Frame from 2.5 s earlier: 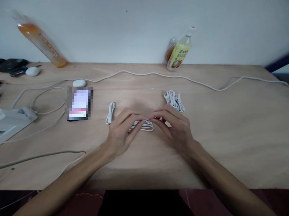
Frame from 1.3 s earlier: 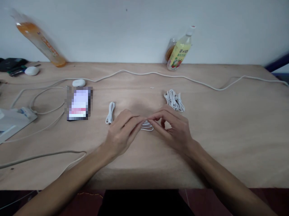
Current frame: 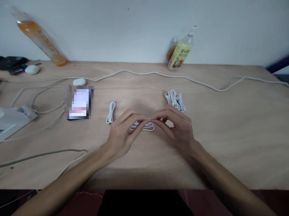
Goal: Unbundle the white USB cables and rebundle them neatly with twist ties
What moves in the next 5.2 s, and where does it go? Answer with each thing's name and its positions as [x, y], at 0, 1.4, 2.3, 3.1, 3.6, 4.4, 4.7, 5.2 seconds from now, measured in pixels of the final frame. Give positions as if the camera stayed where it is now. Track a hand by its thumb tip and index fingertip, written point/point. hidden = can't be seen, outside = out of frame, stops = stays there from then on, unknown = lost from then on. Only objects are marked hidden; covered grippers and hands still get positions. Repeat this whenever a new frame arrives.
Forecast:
left hand: [145, 122]/[149, 122] [148, 119]/[151, 122] [143, 113]/[144, 118] [145, 114]/[145, 119] [151, 116]/[147, 125] [147, 118]/[144, 122] [147, 118]/[144, 123] [149, 120]/[147, 127]
right hand: [152, 119]/[150, 122] [151, 116]/[150, 119] [148, 116]/[147, 120] [147, 117]/[148, 123] [146, 118]/[149, 124] [147, 118]/[149, 124] [148, 116]/[149, 121] [149, 115]/[149, 121]

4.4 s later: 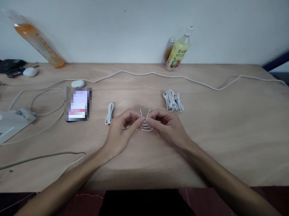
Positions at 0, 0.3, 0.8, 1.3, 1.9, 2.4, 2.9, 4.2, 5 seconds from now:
left hand: [145, 119]/[142, 122] [145, 118]/[142, 124] [147, 121]/[145, 127] [144, 118]/[143, 123] [143, 115]/[142, 122] [145, 118]/[143, 121] [144, 120]/[143, 123] [147, 121]/[145, 127] [150, 122]/[152, 127]
right hand: [145, 119]/[147, 125] [146, 116]/[147, 122] [147, 116]/[147, 121] [144, 119]/[147, 124] [146, 121]/[150, 125] [145, 120]/[149, 125] [145, 119]/[147, 124] [149, 113]/[148, 118] [149, 114]/[149, 119]

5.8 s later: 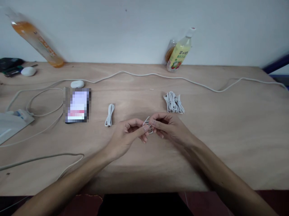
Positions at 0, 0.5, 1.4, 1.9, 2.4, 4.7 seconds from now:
white USB cable: [149, 130] [149, 130] [149, 130] [142, 127] [143, 131] [139, 125]
white twist tie: [146, 122] [143, 121] [146, 118] [155, 113] hidden hidden
left hand: [154, 129]/[151, 133] [150, 123]/[147, 130] [149, 121]/[147, 123] [146, 132]/[144, 122] [145, 132]/[143, 131] unknown
right hand: [148, 121]/[149, 127] [147, 120]/[148, 124] [150, 116]/[151, 121] [152, 112]/[156, 119] [148, 118]/[148, 123] [146, 122]/[149, 120]

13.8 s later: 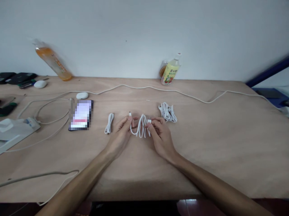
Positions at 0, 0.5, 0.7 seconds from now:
left hand: [136, 116]/[133, 128] [140, 119]/[142, 126] [141, 121]/[145, 125]

